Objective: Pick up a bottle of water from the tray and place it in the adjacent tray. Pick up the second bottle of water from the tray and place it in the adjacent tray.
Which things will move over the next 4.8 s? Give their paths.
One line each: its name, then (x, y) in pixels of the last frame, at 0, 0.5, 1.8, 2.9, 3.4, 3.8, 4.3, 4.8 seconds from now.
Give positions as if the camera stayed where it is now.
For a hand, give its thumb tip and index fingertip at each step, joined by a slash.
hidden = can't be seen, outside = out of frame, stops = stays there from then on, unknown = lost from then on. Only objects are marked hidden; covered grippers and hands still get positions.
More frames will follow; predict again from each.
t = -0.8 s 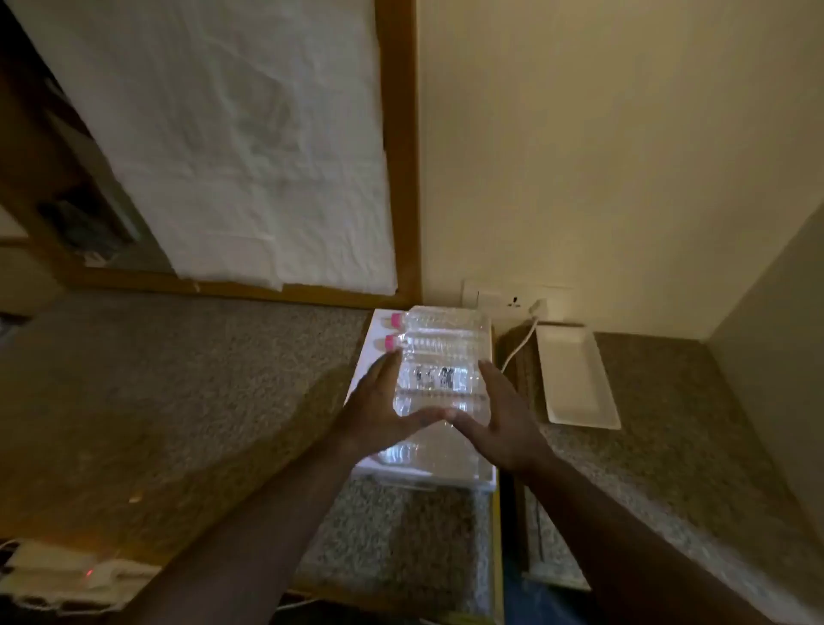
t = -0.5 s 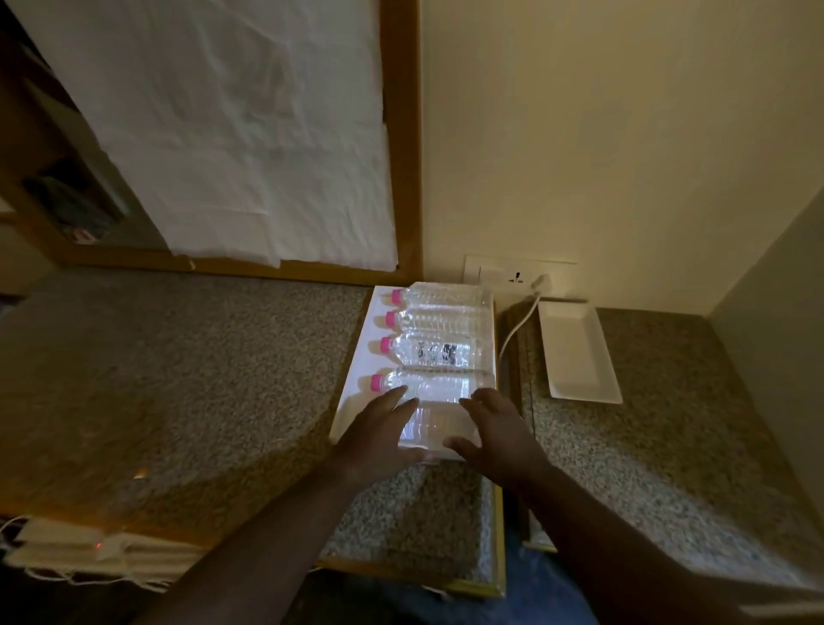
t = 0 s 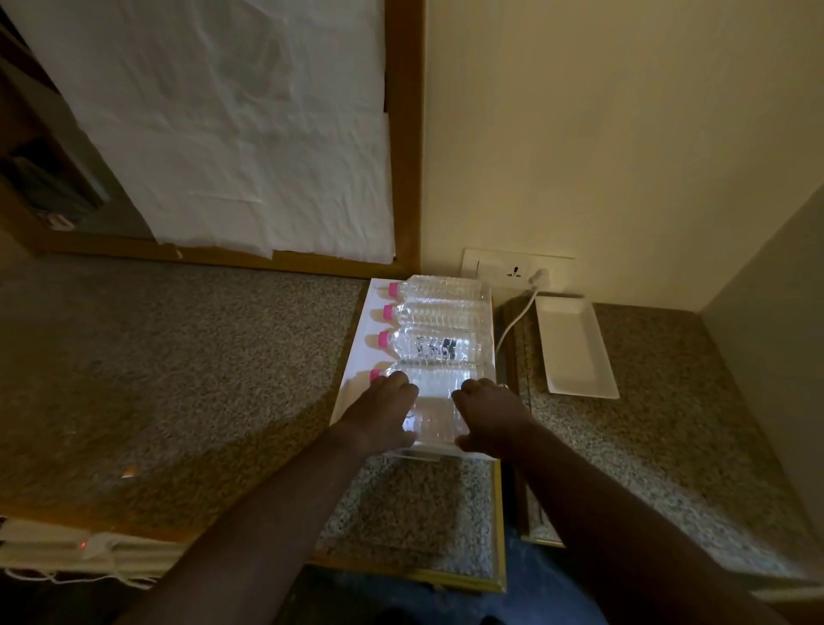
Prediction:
clear water bottle with pink cap: (431, 421) (484, 311) (590, 324) (591, 319) (587, 325) stops
clear water bottle with pink cap: (431, 379) (431, 379) (431, 379) (431, 379) (431, 379) (431, 379) (424, 375) (495, 229)
left hand: (416, 438)/(412, 401) (478, 324)/(463, 257) (613, 324)/(609, 284) (615, 326)/(603, 291) (472, 325)/(453, 297) (426, 381)/(412, 349) (415, 401)/(416, 357) (510, 229)/(490, 211)
right hand: (456, 439)/(461, 404) (502, 359)/(523, 317) (562, 346)/(597, 339) (566, 353)/(588, 355) (504, 358)/(529, 332) (444, 394)/(455, 357) (455, 400)/(460, 370) (484, 281)/(515, 262)

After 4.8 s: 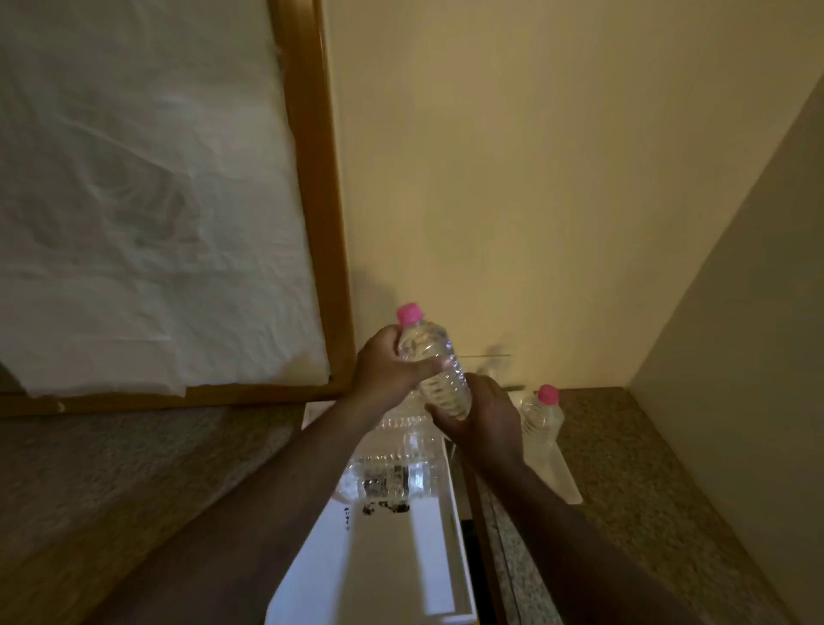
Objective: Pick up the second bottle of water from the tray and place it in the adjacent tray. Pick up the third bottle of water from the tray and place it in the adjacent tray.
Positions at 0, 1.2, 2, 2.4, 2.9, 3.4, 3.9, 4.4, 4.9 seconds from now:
clear water bottle with pink cap: (434, 363) (520, 386) (515, 396) (520, 395) stops
clear water bottle with pink cap: (384, 481) (384, 481) (384, 481) (384, 481) (384, 481) (384, 481) (384, 481) (379, 482) (398, 442)
left hand: (449, 362)/(426, 340) (542, 380)/(528, 350) (541, 389)/(528, 358) (546, 387)/(531, 364) (511, 376)/(484, 349) (418, 422)/(390, 380) (364, 504)/(359, 457) (360, 499)/(360, 454) (383, 421)/(368, 412)
right hand: (430, 410)/(459, 383) (540, 388)/(532, 381) (531, 414)/(527, 397) (548, 421)/(537, 401) (566, 395)/(561, 376) (473, 374)/(470, 348) (418, 495)/(413, 460) (418, 488)/(412, 457) (426, 480)/(438, 438)

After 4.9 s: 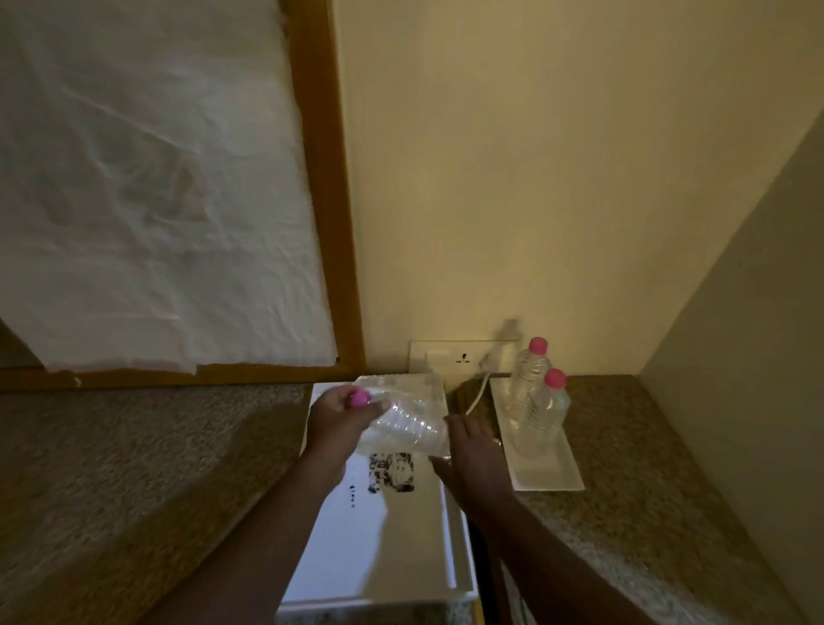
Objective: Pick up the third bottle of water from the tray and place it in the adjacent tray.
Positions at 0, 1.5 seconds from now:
clear water bottle with pink cap: (403, 424) (548, 442)
left hand: (388, 403)/(374, 394) (583, 426)/(579, 400)
right hand: (431, 462)/(444, 421) (524, 465)/(564, 451)

